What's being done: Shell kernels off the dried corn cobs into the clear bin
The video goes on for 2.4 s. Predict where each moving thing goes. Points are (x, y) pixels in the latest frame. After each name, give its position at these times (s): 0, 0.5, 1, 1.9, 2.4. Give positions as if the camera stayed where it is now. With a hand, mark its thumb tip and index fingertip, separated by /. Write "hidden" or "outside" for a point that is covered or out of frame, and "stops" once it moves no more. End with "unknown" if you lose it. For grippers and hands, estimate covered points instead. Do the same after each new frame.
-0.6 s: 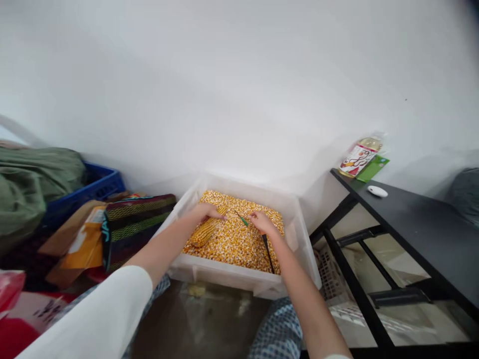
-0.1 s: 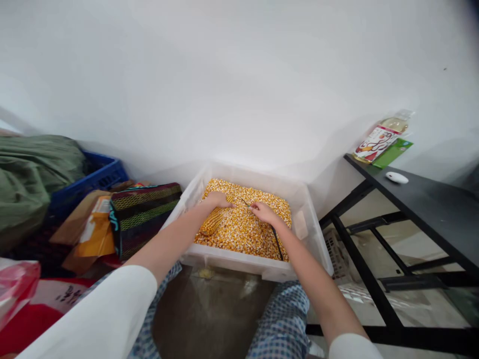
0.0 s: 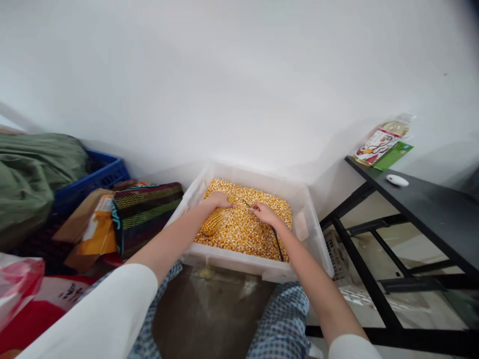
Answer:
dried yellow corn cob: (213, 220) (226, 206) (248, 185) (247, 187) (244, 185)
left hand: (236, 209)/(226, 205) (242, 198)/(237, 190) (247, 178)/(247, 170) (231, 165)/(240, 174) (229, 167)/(243, 176)
right hand: (251, 210)/(251, 211) (252, 207)/(252, 207) (249, 201)/(249, 193) (247, 201)/(249, 196) (244, 199)/(247, 197)

